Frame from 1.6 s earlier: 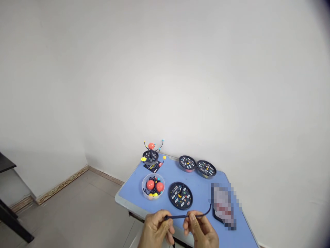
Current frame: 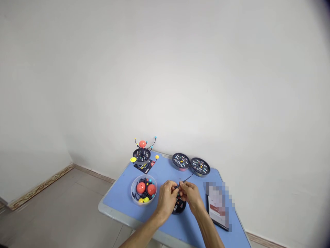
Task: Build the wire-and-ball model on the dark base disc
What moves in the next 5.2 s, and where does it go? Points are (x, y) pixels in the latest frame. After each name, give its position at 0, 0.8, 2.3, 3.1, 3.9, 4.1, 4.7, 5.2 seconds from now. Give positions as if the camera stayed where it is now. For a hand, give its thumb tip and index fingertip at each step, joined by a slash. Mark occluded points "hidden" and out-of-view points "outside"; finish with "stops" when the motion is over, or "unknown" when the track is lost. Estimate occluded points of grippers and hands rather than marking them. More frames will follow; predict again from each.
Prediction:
curved black wire: hidden hidden hidden (165, 216) (169, 218) (176, 218) (183, 216) (190, 215)
straight black connector rod: hidden hidden hidden hidden hidden hidden (152, 209) (155, 227)
left hand: (175, 190)/(179, 189) (172, 195)/(176, 196) (129, 195)/(135, 191) (145, 182)/(149, 185) (146, 182)/(149, 183) (147, 178)/(150, 178) (146, 200)/(149, 199) (147, 224)/(151, 217)
right hand: (178, 179)/(180, 188) (175, 187)/(176, 190) (145, 188)/(141, 194) (166, 206)/(164, 214) (172, 208)/(169, 215) (175, 215)/(174, 219) unknown

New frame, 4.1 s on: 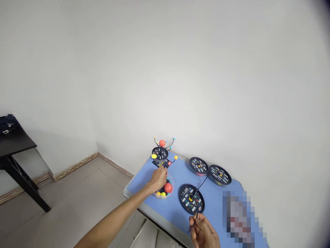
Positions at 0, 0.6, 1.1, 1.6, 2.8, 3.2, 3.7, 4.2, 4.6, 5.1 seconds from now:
curved black wire: (196, 218) (203, 217) (209, 216) (215, 224) (213, 240) (210, 239) (207, 236) (208, 232) (210, 235) (222, 235)
straight black connector rod: hidden (177, 202) (182, 219) (190, 225) (183, 221) (185, 221) (187, 222) (191, 224) (192, 225) (202, 218)
left hand: (165, 175)/(168, 176) (172, 193)/(173, 193) (173, 214)/(175, 209) (180, 218)/(181, 217) (173, 211)/(174, 210) (175, 212)/(175, 210) (176, 213)/(175, 208) (181, 216)/(180, 213) (182, 217)/(180, 213) (196, 211)/(195, 208)

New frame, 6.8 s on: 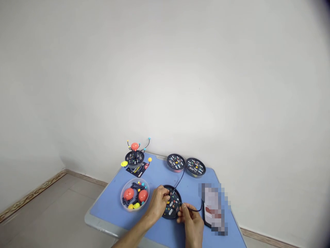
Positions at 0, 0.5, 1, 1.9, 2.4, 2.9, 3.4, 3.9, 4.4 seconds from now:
curved black wire: hidden hidden hidden hidden hidden (137, 193) (135, 223) (156, 214) (161, 209)
left hand: (167, 197)/(171, 200) (166, 198)/(169, 203) (166, 200)/(170, 191) (124, 212)/(131, 211) (125, 213)/(130, 217) (118, 202)/(126, 195) (131, 215)/(135, 217) (132, 188)/(135, 190) (134, 183)/(136, 187)

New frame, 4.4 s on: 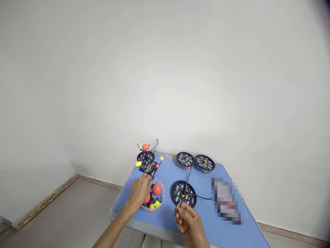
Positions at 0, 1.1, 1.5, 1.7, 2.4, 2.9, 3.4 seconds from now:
curved black wire: (181, 202) (180, 222) (182, 220) (183, 220) (197, 219) (201, 228) (204, 224)
straight black connector rod: hidden (164, 236) (167, 227) (168, 228) (166, 231) (170, 231) (173, 230)
left hand: (150, 181)/(152, 185) (163, 219)/(168, 227) (163, 232)/(166, 221) (162, 233)/(168, 223) (155, 233)/(160, 228) (160, 234)/(162, 226) (163, 233)/(163, 225)
right hand: (178, 206)/(178, 210) (177, 225)/(175, 226) (180, 221)/(177, 220) (181, 222)/(177, 221) (192, 226)/(189, 224) (197, 228)/(193, 227) (199, 226)/(197, 224)

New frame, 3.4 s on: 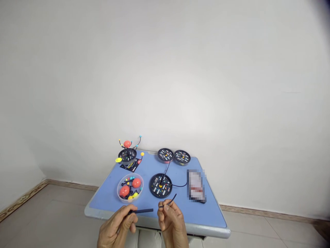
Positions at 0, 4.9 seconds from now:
curved black wire: (170, 203) (176, 194)
straight black connector rod: (143, 211) (162, 198)
left hand: (133, 214)/(135, 209) (161, 197)/(163, 197)

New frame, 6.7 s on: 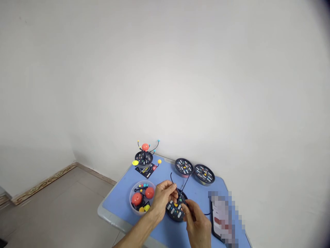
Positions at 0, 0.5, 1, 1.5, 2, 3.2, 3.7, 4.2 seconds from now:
curved black wire: (173, 183) (173, 185) (170, 179) (167, 179) stops
straight black connector rod: (182, 198) (181, 201) (180, 192) (177, 190) (176, 188) (176, 189) (177, 190) (179, 190)
left hand: (178, 184)/(176, 191) (178, 182)/(178, 189) (176, 178)/(175, 185) (175, 179)/(171, 184) (173, 177)/(170, 183) (173, 179)/(169, 185) (173, 179)/(170, 185) (178, 181)/(173, 187)
right hand: (183, 205)/(183, 203) (185, 206)/(183, 206) (183, 196)/(180, 197) (181, 193)/(178, 192) (180, 189)/(176, 189) (182, 192)/(176, 192) (182, 193)/(179, 202) (181, 191)/(176, 191)

